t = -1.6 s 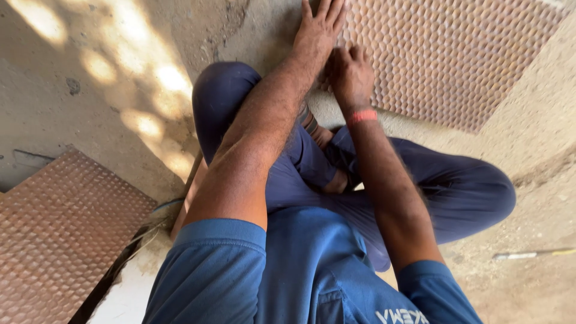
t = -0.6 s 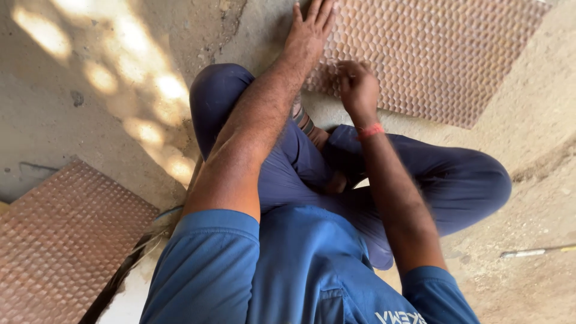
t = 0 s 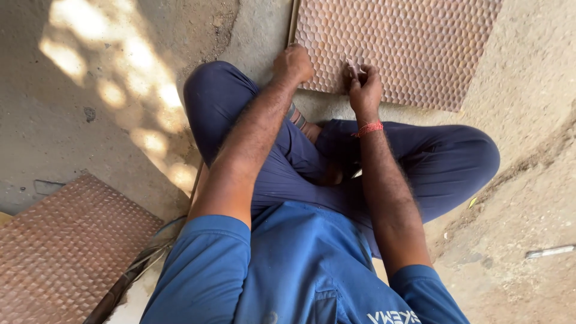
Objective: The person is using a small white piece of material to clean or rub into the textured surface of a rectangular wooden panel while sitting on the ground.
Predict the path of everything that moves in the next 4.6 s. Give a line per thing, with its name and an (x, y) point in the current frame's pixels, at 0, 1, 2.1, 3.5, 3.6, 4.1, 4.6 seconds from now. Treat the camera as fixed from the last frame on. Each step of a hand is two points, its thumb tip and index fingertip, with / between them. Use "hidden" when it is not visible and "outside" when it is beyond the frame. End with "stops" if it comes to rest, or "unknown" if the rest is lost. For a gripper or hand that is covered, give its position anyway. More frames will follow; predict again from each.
small folded sandpaper piece: (356, 69) (309, 71) (301, 38) hidden hidden (311, 40) (306, 36)
left hand: (304, 69)/(294, 56) (311, 65)/(311, 69) (300, 47)/(304, 39) (306, 55)/(304, 40) (306, 55)/(304, 42) stops
right hand: (356, 79)/(364, 65) (321, 88)/(333, 70) (335, 96)/(355, 51) stops

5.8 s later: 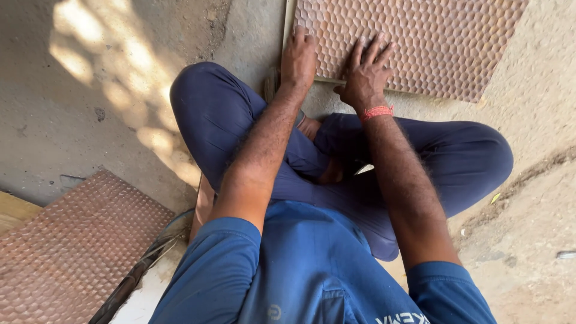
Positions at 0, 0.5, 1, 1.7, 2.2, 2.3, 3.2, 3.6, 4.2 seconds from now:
small folded sandpaper piece: (310, 31) (306, 41) (305, 40) (318, 57) (332, 61) (330, 61) (340, 62) (340, 59) (324, 57)
left hand: (306, 53)/(307, 42) (305, 56)/(307, 53) (305, 54)/(307, 53) (324, 47)/(323, 34) (328, 51)/(331, 33) (325, 50)/(324, 29) (326, 49)/(323, 36) (329, 49)/(324, 39) (321, 43)/(322, 37)
right hand: (335, 93)/(362, 40) (334, 95)/(361, 42) (334, 96)/(362, 43) (336, 83)/(363, 43) (331, 70)/(331, 69) (331, 70)/(330, 68) (349, 63)/(355, 46) (353, 48)/(363, 38) (339, 70)/(330, 48)

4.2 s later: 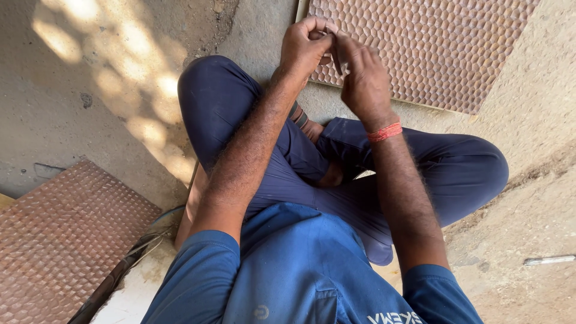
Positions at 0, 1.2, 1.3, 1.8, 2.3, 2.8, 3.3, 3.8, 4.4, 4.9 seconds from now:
small folded sandpaper piece: (335, 51) (357, 56) (353, 57) (347, 63) (339, 43) (333, 41) (342, 40) (336, 45) (337, 43) hidden
brown honeycomb-textured wooden panel: (415, 47) (414, 32) (412, 32) (413, 31) (411, 25) stops
left hand: (333, 36)/(334, 30) (308, 44)/(308, 9) (308, 43)/(313, 4) (311, 43)/(320, 1) (311, 51)/(323, 7) (313, 57)/(322, 7) (312, 55)/(322, 9) (310, 55)/(321, 9) (309, 52)/(321, 12) (309, 49)/(322, 9)
right hand: (349, 66)/(344, 42) (348, 57)/(352, 55) (345, 59)/(350, 55) (341, 63)/(344, 58) (335, 43)/(338, 39) (335, 42)/(339, 42) (337, 41)/(345, 45) (337, 40)/(345, 43) (334, 41)/(344, 40) (335, 37)/(345, 35)

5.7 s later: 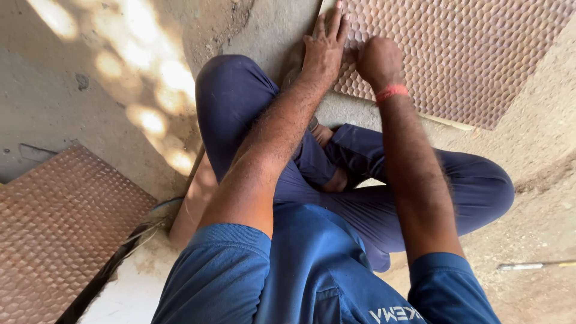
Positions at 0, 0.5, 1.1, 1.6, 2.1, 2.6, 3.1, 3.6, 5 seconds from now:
small folded sandpaper piece: hidden (354, 40) (350, 40) (348, 32) (344, 39) (346, 40) (344, 37) (354, 43) (346, 49)
left hand: (325, 51)/(345, 15) (330, 52)/(345, 12) (329, 47)/(344, 10) (326, 50)/(344, 6) (326, 47)/(336, 2) stops
right hand: (355, 46)/(367, 53) (352, 41)/(359, 44) (348, 40)/(356, 42) (346, 38)/(351, 41) (345, 39)/(352, 42) (344, 40)/(353, 42) (346, 38)/(353, 41) (361, 30)/(370, 37) (348, 48)/(354, 49)

